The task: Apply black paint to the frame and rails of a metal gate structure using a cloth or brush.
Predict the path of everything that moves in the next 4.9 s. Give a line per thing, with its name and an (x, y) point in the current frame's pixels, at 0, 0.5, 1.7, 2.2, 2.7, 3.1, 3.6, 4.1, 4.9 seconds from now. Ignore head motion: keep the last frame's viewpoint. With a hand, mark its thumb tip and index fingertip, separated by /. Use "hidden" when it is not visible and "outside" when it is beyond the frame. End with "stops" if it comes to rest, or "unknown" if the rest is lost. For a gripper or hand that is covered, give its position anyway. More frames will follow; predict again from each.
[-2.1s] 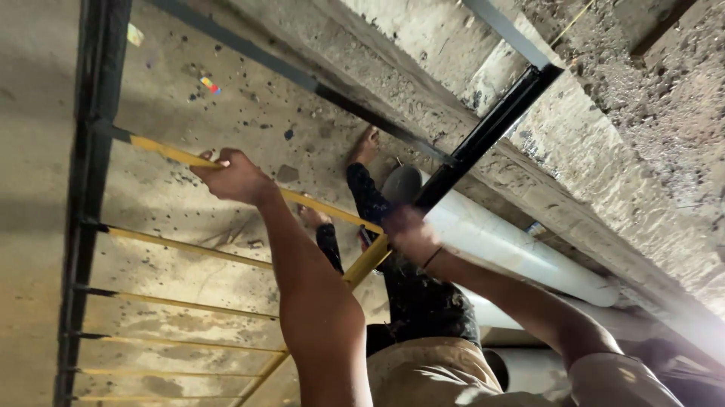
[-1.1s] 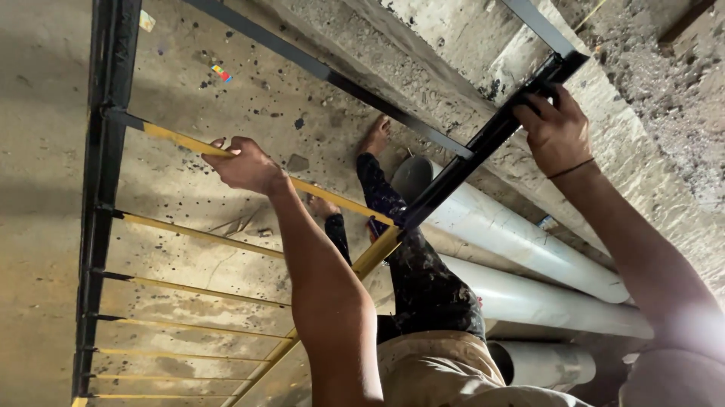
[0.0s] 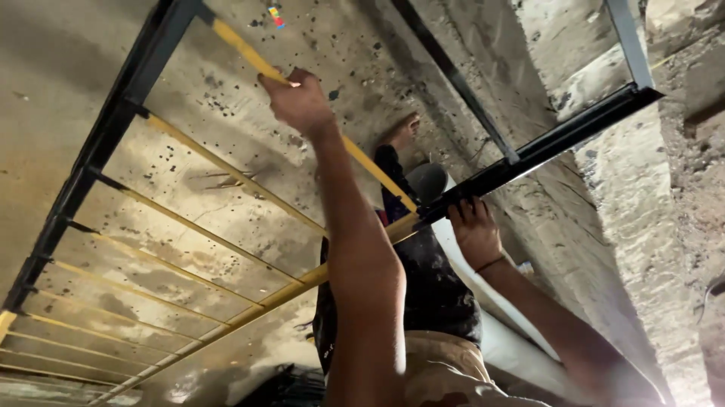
yellow and black metal gate frame: (244, 187) (232, 233) (233, 227) (240, 235) (244, 233) (244, 237) (225, 229) (230, 231) (224, 226)
black paint-soaked cloth: (464, 203) (456, 192) (430, 152) (433, 171) (451, 197) (388, 114) (371, 116) (330, 67) (392, 124)
left hand: (288, 68)/(270, 65) (280, 116)/(259, 91) (282, 146)/(264, 140) (284, 148)/(262, 141) (285, 150)/(264, 144) (285, 153)/(265, 146) (272, 145)/(253, 143) stops
right hand: (458, 214)/(451, 203) (457, 203)/(450, 199) (436, 160)/(439, 149) (438, 177)/(431, 174) (457, 198)/(450, 195) (398, 130)/(398, 121) (371, 120)/(378, 109) (326, 66)/(331, 50) (393, 130)/(394, 115)

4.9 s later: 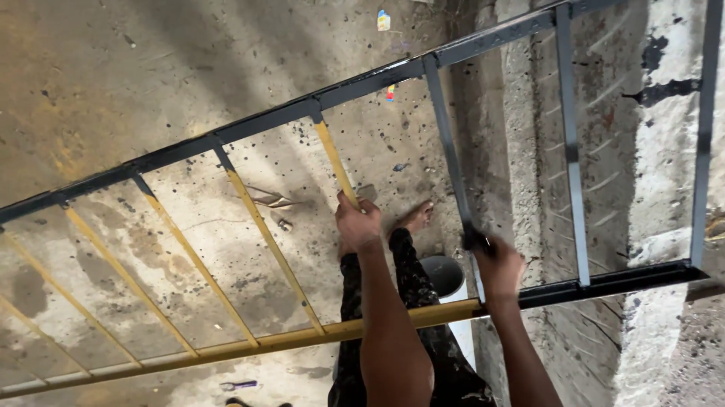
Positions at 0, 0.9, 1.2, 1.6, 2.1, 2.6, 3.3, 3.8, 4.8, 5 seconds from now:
yellow and black metal gate frame: (278, 249) (289, 257) (289, 256) (291, 250) (294, 246) (293, 250) (284, 243) (287, 245) (292, 254) (294, 257)
black paint-soaked cloth: (476, 240) (427, 71) (422, 64) (412, 62) (456, 62) (424, 61) (488, 49) (418, 63) (499, 320) (454, 325)
left hand: (362, 201)/(345, 192) (364, 200)/(346, 191) (362, 198)/(351, 192) (363, 195)/(356, 191) (366, 193)/(363, 195) (360, 198)/(355, 197) (360, 192)/(356, 191) (357, 195)/(350, 188) (356, 204)/(356, 201) (359, 203)/(351, 195)
right hand: (474, 244)/(480, 233) (418, 87)/(418, 69) (415, 74)/(419, 69) (406, 80)/(405, 74) (439, 74)/(450, 61) (415, 97)/(416, 69) (470, 67)/(460, 55) (416, 85)/(411, 72) (489, 324)/(486, 318) (458, 336)/(457, 325)

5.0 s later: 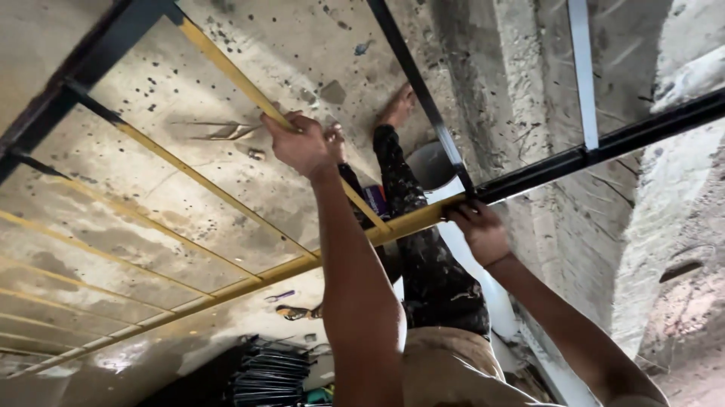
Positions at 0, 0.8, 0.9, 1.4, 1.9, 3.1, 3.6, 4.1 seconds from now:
yellow and black metal gate frame: (244, 206) (253, 212) (254, 213) (249, 209) (216, 200) (208, 190) (264, 220) (295, 220)
black paint-soaked cloth: (458, 207) (560, 156) (518, 174) (472, 190) outside (451, 272) (417, 282) (397, 202)
left hand: (291, 115)/(276, 109) (288, 120)/(269, 115) (288, 119)/(270, 115) (285, 117)/(260, 112) (266, 115)/(250, 112) (242, 70)/(217, 63) (306, 85)/(294, 65) (354, 68)/(368, 62)
right hand: (465, 217)/(462, 206) (538, 182)/(529, 175) (517, 188)/(508, 174) (472, 198)/(471, 191) outside (450, 279)/(450, 264) (419, 280)/(421, 270) (389, 208)/(392, 202)

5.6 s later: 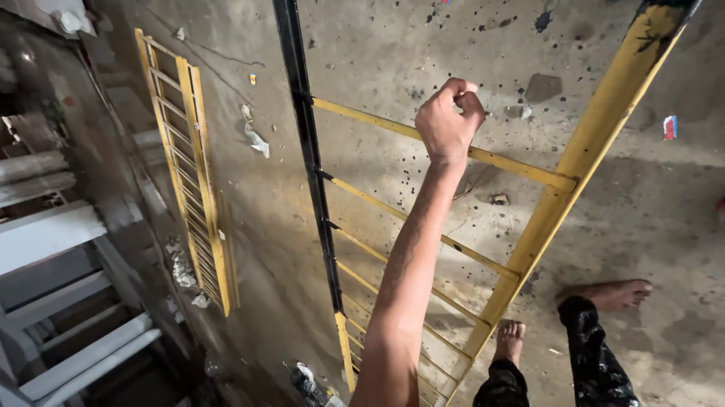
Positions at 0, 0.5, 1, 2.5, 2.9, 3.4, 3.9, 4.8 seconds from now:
yellow and black metal gate frame: (419, 224) (423, 230) (411, 227) (380, 203) (386, 199) stops
black paint-soaked cloth: hidden hidden hidden (637, 85) (578, 179) (563, 194) (551, 218) (623, 90)
left hand: (466, 92)/(471, 85) (468, 95)/(474, 88) (454, 98)/(460, 89) (478, 102)/(479, 94) (483, 105)/(483, 101) (478, 106)/(480, 97) (480, 103)/(483, 96) (474, 106)/(477, 105)

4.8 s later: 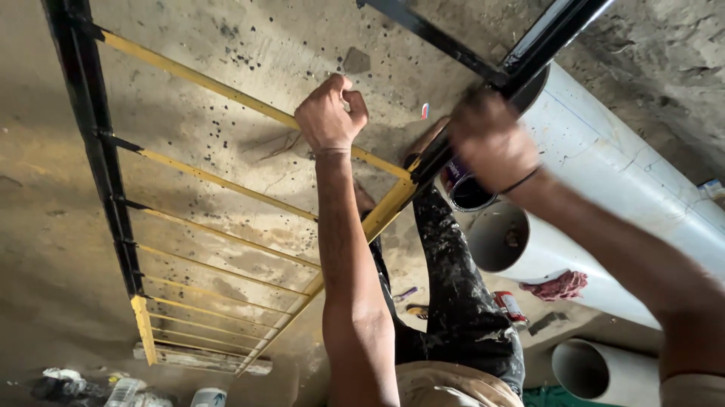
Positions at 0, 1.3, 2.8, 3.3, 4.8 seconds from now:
yellow and black metal gate frame: (249, 194) (249, 197) (241, 202) (238, 199) (235, 248)
black paint-soaked cloth: (470, 104) (419, 160) (436, 154) (408, 169) (414, 164)
left hand: (345, 91)/(348, 90) (341, 91)/(344, 86) (343, 100)/(342, 101) (345, 102)/(344, 104) (270, 174)/(252, 169)
right hand: (468, 137)/(456, 121) (428, 181)/(411, 164) (438, 175)/(423, 159) (413, 186)/(408, 174) (411, 172)/(408, 162)

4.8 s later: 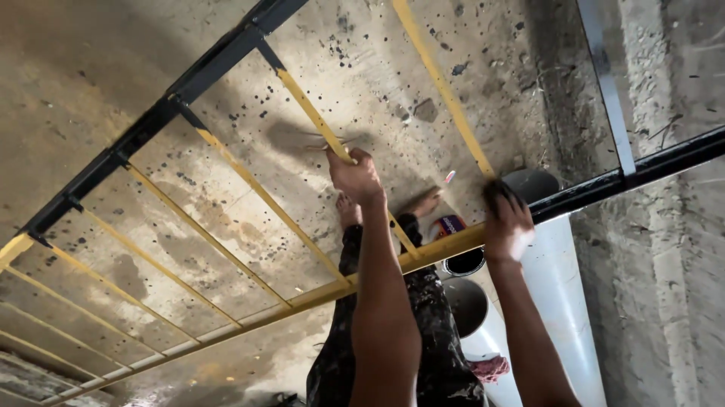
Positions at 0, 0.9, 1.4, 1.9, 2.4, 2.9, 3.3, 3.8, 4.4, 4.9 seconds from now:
yellow and black metal gate frame: (278, 209) (274, 193) (275, 194) (278, 197) (275, 200) (268, 195) (269, 192) (292, 207) (304, 223) (305, 229)
black paint-soaked cloth: (500, 194) (432, 58) (420, 26) (438, 63) outside (414, 13) (525, 200) (524, 216) (505, 240) (441, 254)
left hand: (351, 153)/(333, 142) (348, 137)/(337, 135) (348, 138)/(334, 136) (355, 143)/(336, 143) (355, 145)/(349, 146) (352, 142)/(347, 142) (352, 141)/(338, 139) (353, 140)/(345, 136) (354, 138)/(353, 138) (351, 141)/(350, 141)
right hand: (491, 201)/(496, 191) (432, 58)/(434, 46) (415, 26)/(429, 14) (432, 62)/(446, 61) outside (415, 27)/(422, 1) (532, 207)/(536, 201) (535, 230)/(522, 218) (525, 253)/(506, 243) (448, 275)/(442, 261)

